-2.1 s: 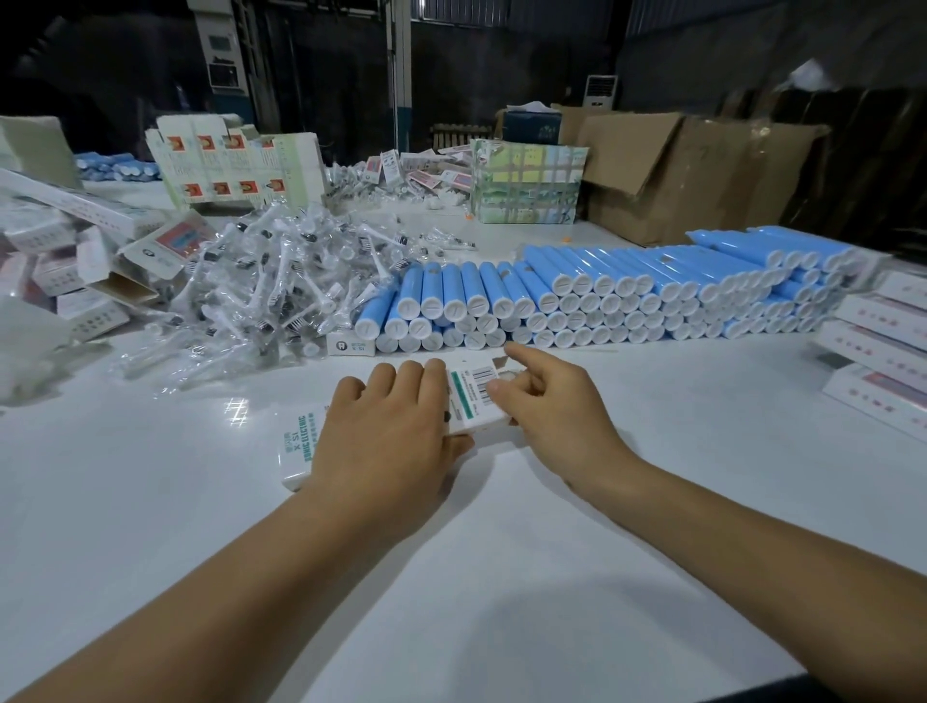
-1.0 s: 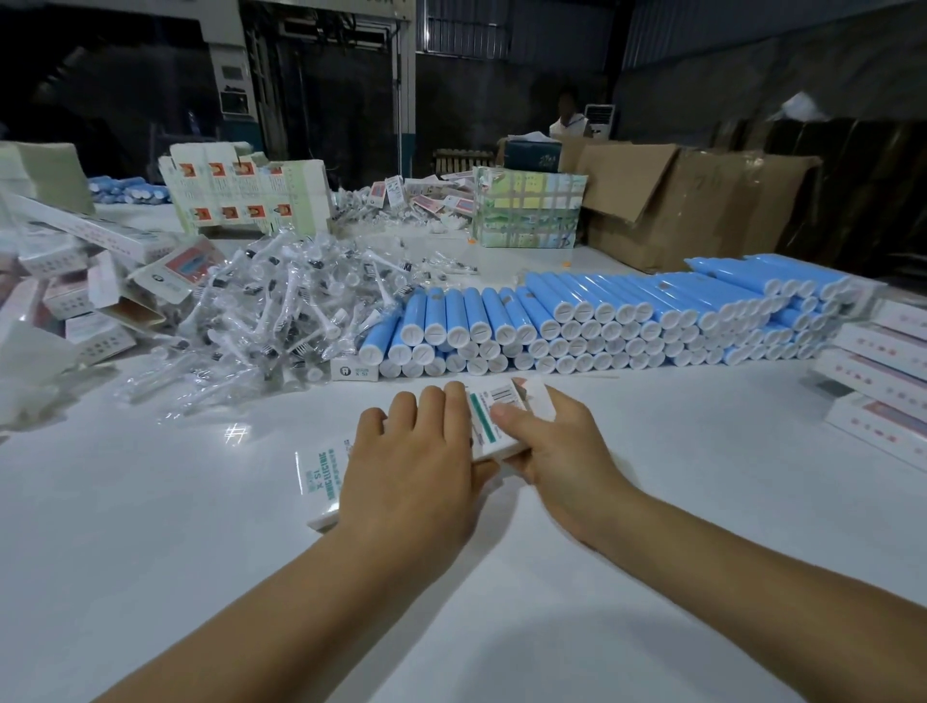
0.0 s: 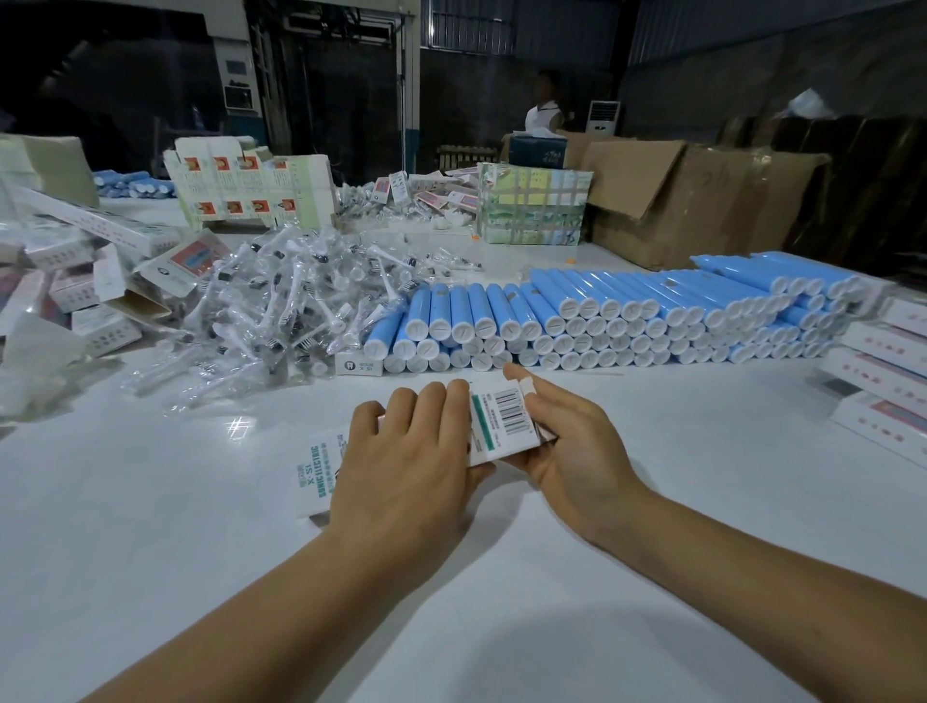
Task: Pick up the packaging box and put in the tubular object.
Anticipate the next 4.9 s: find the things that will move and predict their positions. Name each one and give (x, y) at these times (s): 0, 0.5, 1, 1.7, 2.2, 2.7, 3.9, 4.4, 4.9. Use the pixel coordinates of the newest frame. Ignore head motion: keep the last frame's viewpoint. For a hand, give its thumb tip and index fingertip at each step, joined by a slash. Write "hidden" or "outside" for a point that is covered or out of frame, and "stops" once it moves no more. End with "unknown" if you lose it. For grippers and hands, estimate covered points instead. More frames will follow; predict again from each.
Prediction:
white toothbrush packaging box: (420, 444) (420, 442) (416, 442) (423, 405) (802, 224) outside hidden hidden hidden
left hand: (482, 463)/(441, 398) (481, 459)/(433, 392) (488, 450)/(442, 365) (411, 432)/(435, 382) unknown
right hand: (516, 395)/(501, 366) (495, 406)/(490, 363) (471, 421)/(476, 370) (457, 445)/(447, 380) (865, 240)/(840, 213) outside unknown

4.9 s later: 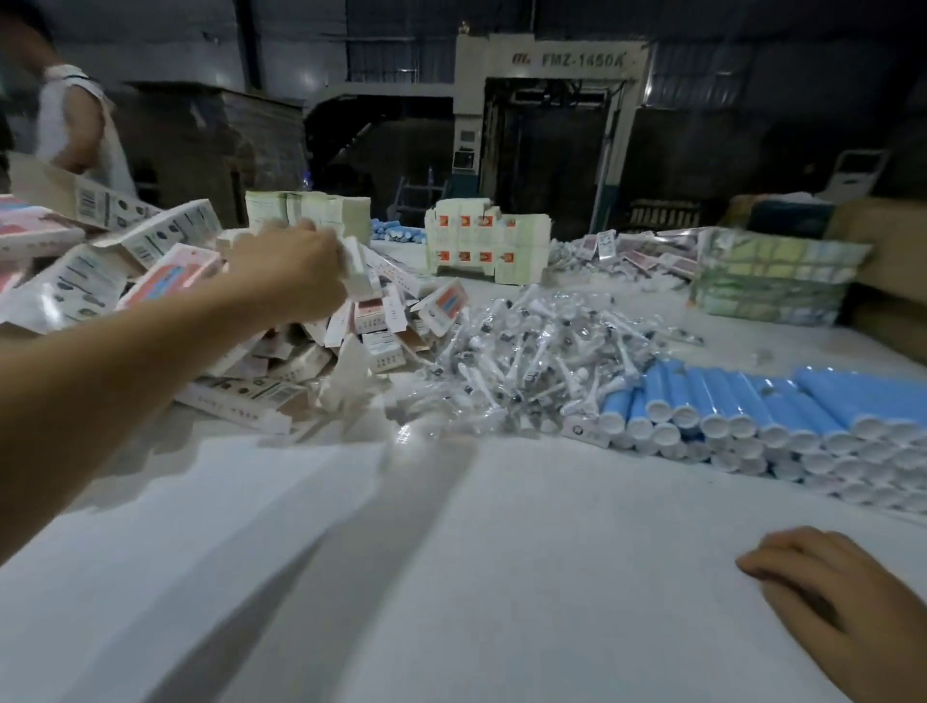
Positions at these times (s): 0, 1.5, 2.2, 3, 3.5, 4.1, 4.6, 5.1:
blue tubular toothbrush handle: hidden hidden outside (901, 530) (810, 562) hidden hidden hidden
plastic-wrapped brush head: hidden hidden hidden hidden hidden hidden (612, 324) (887, 494)

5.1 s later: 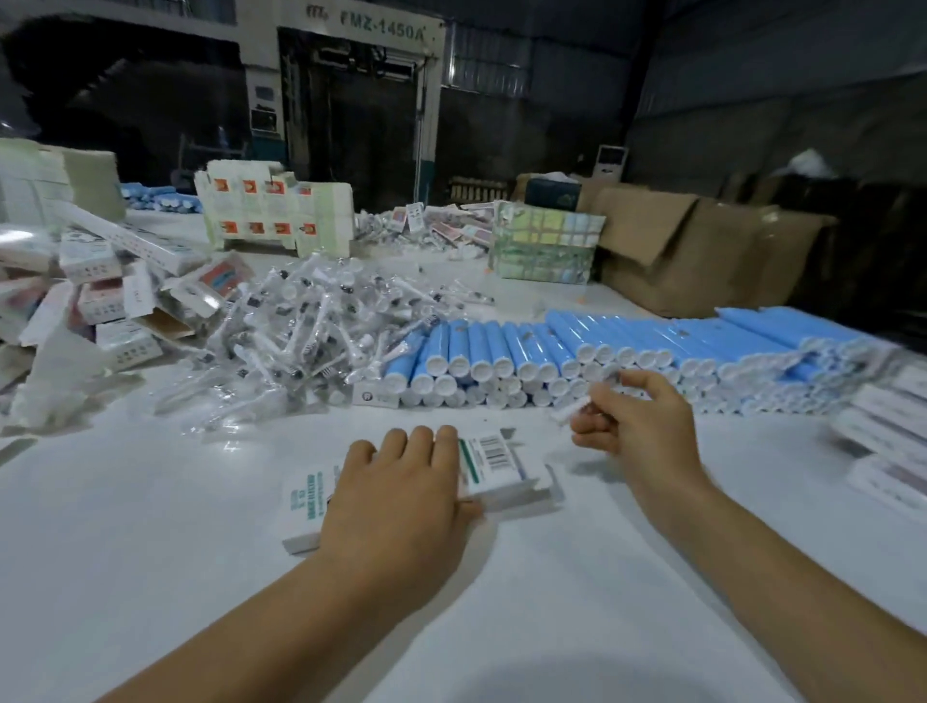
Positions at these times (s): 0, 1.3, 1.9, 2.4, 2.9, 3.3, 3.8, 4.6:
left hand: (487, 485)/(455, 418) (474, 474)/(434, 405) (489, 495)/(452, 423) (510, 475)/(459, 396) (488, 521)/(449, 447) (485, 523)/(453, 443) (495, 514)/(452, 440) (511, 497)/(463, 411)
right hand: (589, 392)/(607, 379) (515, 455)/(499, 434) (515, 456)/(498, 476) (523, 420)/(479, 422) (517, 435)/(476, 449) (522, 445)/(497, 422) (508, 467)/(496, 429) (489, 455)/(476, 448)

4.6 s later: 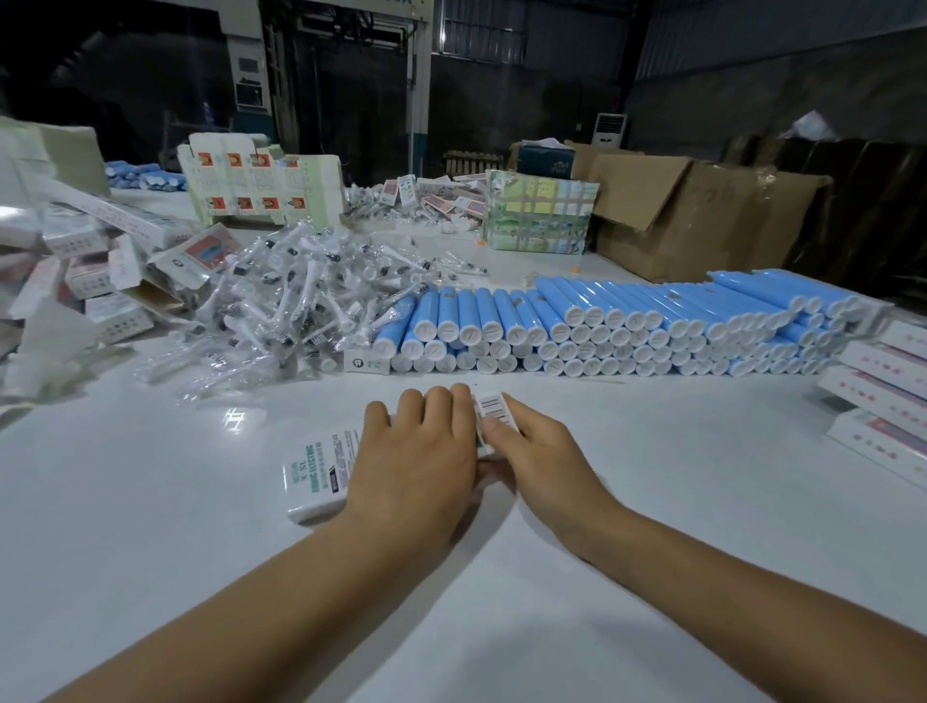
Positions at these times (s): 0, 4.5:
left hand: (500, 451)/(453, 370) (323, 361)/(360, 323)
right hand: (478, 411)/(467, 406) (500, 431)/(481, 427)

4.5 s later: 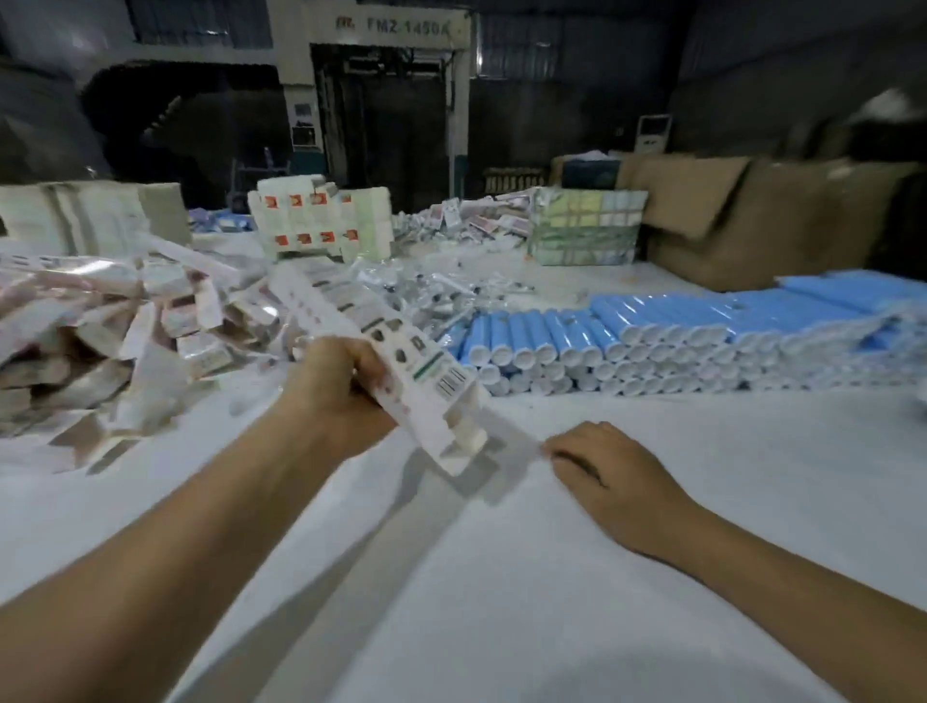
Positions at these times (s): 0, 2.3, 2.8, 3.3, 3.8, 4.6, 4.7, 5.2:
white toothbrush packaging box: (377, 355) (502, 480) (488, 477) (478, 472) (457, 471) (464, 467) (471, 467) (453, 456)
blue tubular toothbrush handle: hidden (803, 248) (658, 407) hidden hidden hidden hidden hidden
plastic-wrapped brush head: hidden hidden hidden hidden (408, 363) (618, 406) (601, 418) hidden
left hand: (382, 394)/(412, 355) (581, 483)/(534, 446) (571, 473)/(526, 420) (555, 476)/(516, 418) (519, 469)/(484, 424) (545, 467)/(511, 428) (551, 466)/(514, 425) (529, 450)/(495, 404)
right hand: (555, 457)/(535, 453) (782, 232)/(800, 243) (688, 379)/(724, 362) (651, 408)/(627, 432) (420, 357)/(392, 347) (632, 379)/(651, 375) (614, 399)/(636, 398) (603, 392)/(579, 408)

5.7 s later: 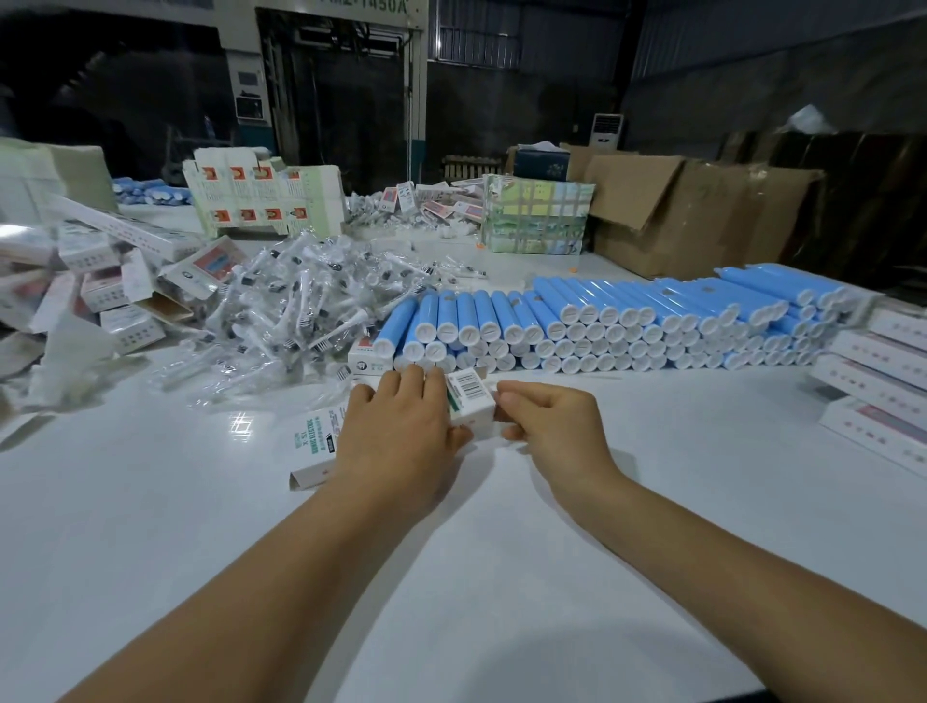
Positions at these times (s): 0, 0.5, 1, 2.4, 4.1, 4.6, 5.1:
white toothbrush packaging box: (394, 426) (414, 435) (407, 428) (408, 436) (692, 278) outside outside
left hand: (470, 415)/(435, 364) (490, 427)/(452, 374) (483, 415)/(440, 363) (483, 447)/(443, 389) unknown
right hand: (499, 395)/(489, 383) (497, 398)/(491, 392) (527, 359)/(538, 350) (498, 419)/(464, 407) (725, 315)/(722, 268) outside outside

